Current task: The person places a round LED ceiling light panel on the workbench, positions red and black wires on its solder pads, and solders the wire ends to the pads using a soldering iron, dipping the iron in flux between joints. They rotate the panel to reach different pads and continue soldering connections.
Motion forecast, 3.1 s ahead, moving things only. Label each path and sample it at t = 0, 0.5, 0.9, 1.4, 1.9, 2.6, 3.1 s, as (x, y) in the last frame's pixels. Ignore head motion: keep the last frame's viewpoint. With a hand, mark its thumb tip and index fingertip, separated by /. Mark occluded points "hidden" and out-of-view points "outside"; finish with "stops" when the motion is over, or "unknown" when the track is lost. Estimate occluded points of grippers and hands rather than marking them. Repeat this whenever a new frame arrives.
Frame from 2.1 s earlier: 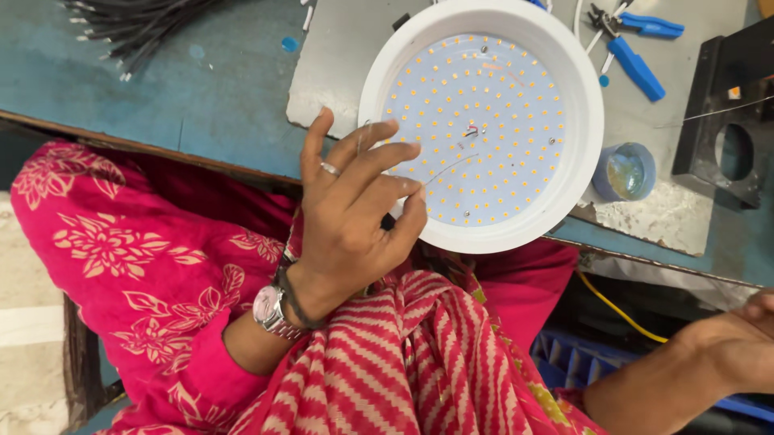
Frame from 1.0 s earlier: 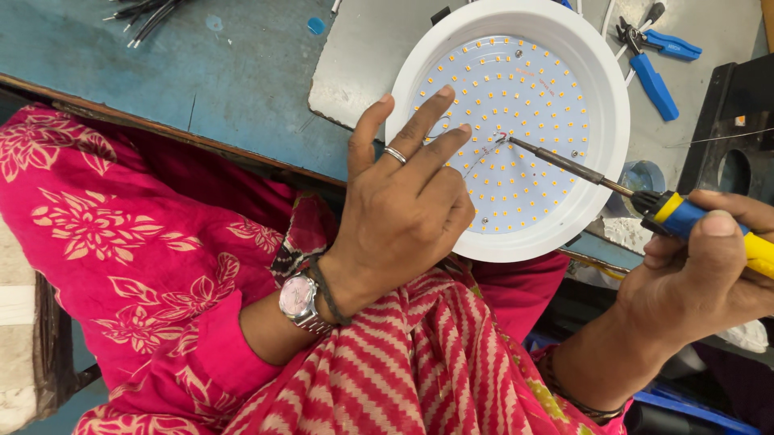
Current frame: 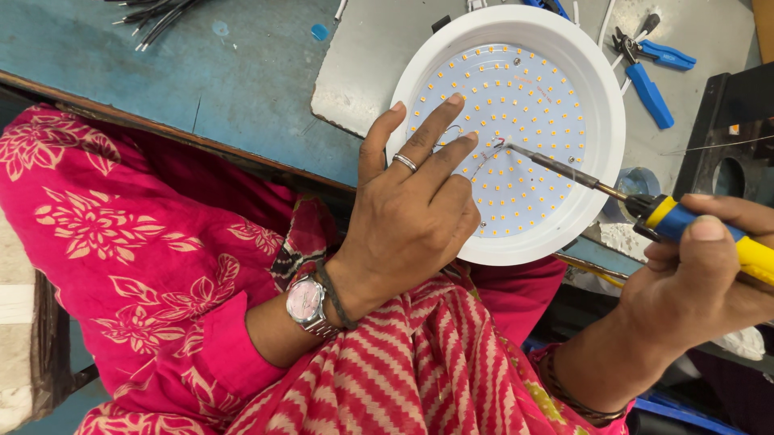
yellow and blue soldering iron: (670, 219) (668, 221) (692, 239) (721, 168) (690, 80) (682, 69) (680, 67)
short piece of solder wire: (476, 170) (482, 171) (448, 188) (448, 167) (457, 167) (465, 164) (468, 153)
left hand: (466, 195)/(451, 198) (474, 194)/(460, 198) (434, 209)/(419, 217) (431, 181)/(418, 188) (439, 182)/(431, 187) (451, 179)/(440, 185) (454, 174)/(444, 178)
right hand: (713, 225)/(713, 218) (706, 227)/(715, 221) (737, 255)/(733, 239) (770, 176)/(736, 168) (748, 68)/(710, 85) (728, 48)/(697, 69) (722, 48)/(696, 70)

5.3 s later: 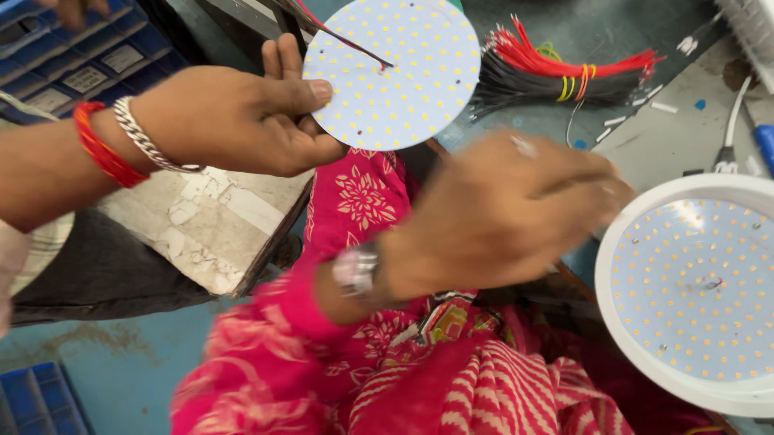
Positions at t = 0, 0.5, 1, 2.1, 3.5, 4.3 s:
bare round LED board: (392, 70) (468, 123) (694, 316) (671, 328) stops
short red and black wire pair: (336, 36) (461, 123) hidden hidden (670, 325) (676, 320)
left hand: (588, 191)/(609, 169) (446, 124)/(447, 114) (647, 301)/(652, 293) (644, 329)/(656, 316) (647, 318)/(661, 297) (649, 313)/(661, 295)

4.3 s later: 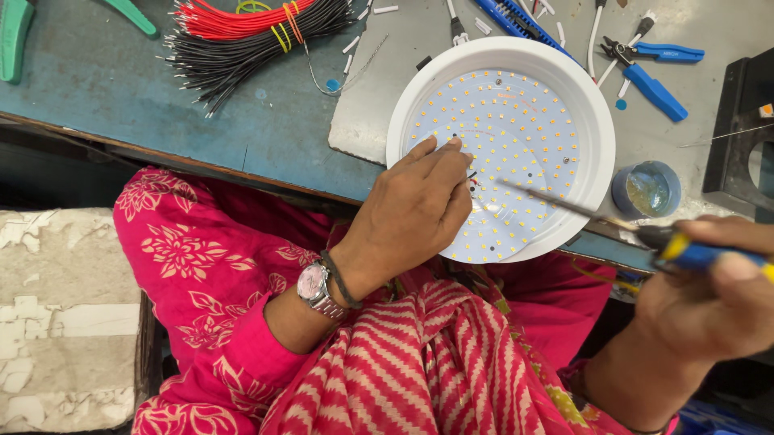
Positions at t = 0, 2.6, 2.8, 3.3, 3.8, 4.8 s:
round LED panel in white housing: (501, 149) (501, 149) (501, 149) (501, 149) (503, 154) (489, 161)
yellow and blue soldering iron: (686, 253) hidden hidden (686, 225) (645, 185) (624, 214)
bare round LED board: (481, 188) outside hidden hidden hidden hidden
short red and black wire pair: (470, 180) (367, 55) stops
left hand: (462, 185)/(463, 165) outside outside (326, 199)/(309, 169) (465, 179)/(475, 146) (481, 181)/(481, 177)
right hand: (731, 266)/(706, 247) (696, 259)/(659, 242) (708, 276)/(664, 258) (697, 282)/(693, 231) (664, 234)/(671, 180) (641, 262)/(650, 208)

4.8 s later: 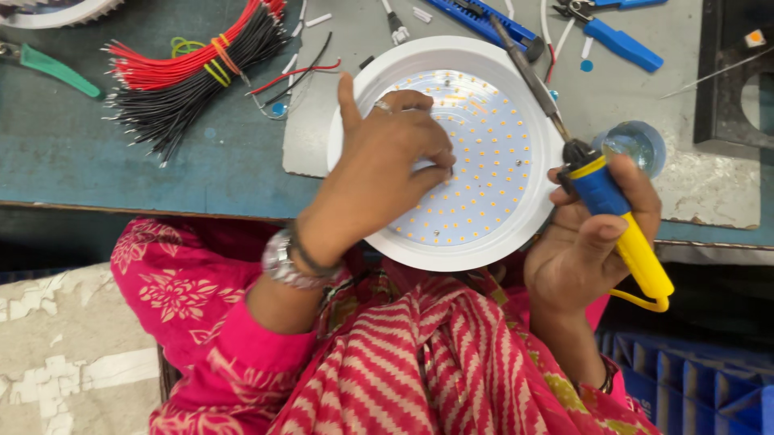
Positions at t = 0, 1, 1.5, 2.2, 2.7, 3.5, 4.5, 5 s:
round LED panel in white housing: (447, 152) (444, 155) (444, 156) (450, 152) (466, 148) (482, 138) stops
yellow and blue soldering iron: (594, 182) (720, 195) outside (734, 132) outside (646, 103) outside outside
small blue flux cup: (631, 151) (631, 151) (631, 151) (644, 155) (682, 152) (539, 148) (690, 134) (663, 155)
left hand: (446, 172)/(446, 169) (428, 153)/(438, 163) (454, 187)/(456, 177) (457, 167)/(439, 167) (465, 164)/(468, 162) (479, 148)/(477, 142) (471, 145)/(462, 147) (472, 147)/(462, 152)
right hand: (614, 231)/(622, 172) (733, 249)/(750, 191) (765, 243)/outside (609, 190)/(708, 147) (636, 182)/outside (523, 183)/(599, 138) (649, 158)/outside (755, 207)/outside

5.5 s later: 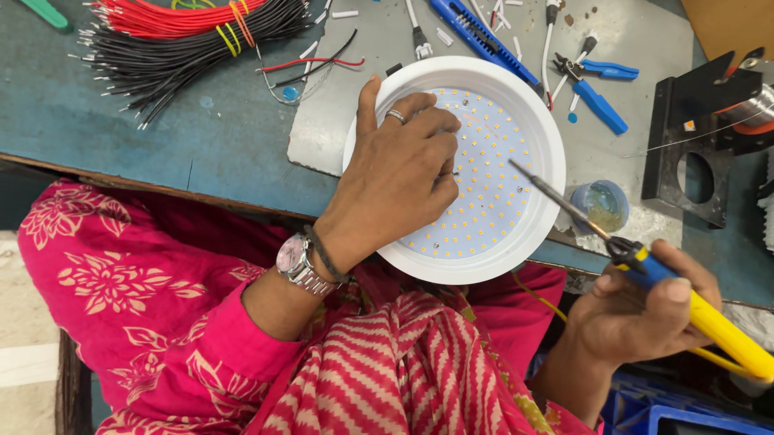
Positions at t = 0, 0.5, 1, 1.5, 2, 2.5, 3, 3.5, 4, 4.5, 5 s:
round LED panel in white housing: (455, 170) (455, 172) (454, 172) (453, 172) (443, 175) (441, 176) (439, 174) (440, 174) (442, 174) (442, 174) (451, 171)
yellow and blue soldering iron: (647, 267) (600, 249) (590, 257) (598, 246) outside (729, 211) (760, 191) (754, 187) (760, 190) (769, 197) (679, 223)
left hand: (447, 175)/(438, 171) (445, 179)/(439, 172) (444, 183)/(438, 176) (445, 181)/(438, 176) (441, 180)/(432, 175) (441, 181)/(433, 174) (440, 183)/(429, 176) (438, 181)/(430, 175) (439, 180)/(430, 175) (439, 182)/(430, 176) (445, 172)/(444, 153)
right hand: (689, 291)/(673, 261) (626, 261)/(634, 245) (614, 271)/(625, 246) (630, 254)/(625, 234) outside (759, 210)/(753, 209) outside outside/(766, 187) outside/(773, 187) outside (732, 239)/(703, 235)

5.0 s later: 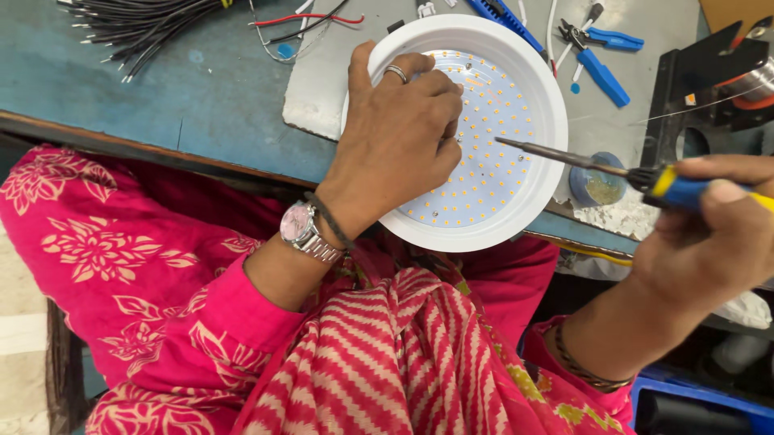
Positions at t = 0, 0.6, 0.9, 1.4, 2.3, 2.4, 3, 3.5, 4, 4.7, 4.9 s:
yellow and blue soldering iron: (675, 188) (617, 173) (618, 173) (609, 175) (641, 185) (649, 193) (651, 223) (630, 217) (579, 201) stops
left hand: (448, 134)/(447, 116) (448, 133)/(454, 105) (446, 135)/(450, 114) (449, 135)/(451, 113) (450, 137)/(449, 120) (448, 138)/(445, 123) (437, 144)/(432, 138) stops
right hand: (725, 202)/(697, 199) (662, 172)/(637, 173) (665, 172)/(643, 175) (652, 172)/(630, 173) (695, 188)/(674, 193) (701, 202)/(680, 202) (695, 237)/(670, 218) (671, 233)/(650, 216) (607, 206)/(595, 186) stops

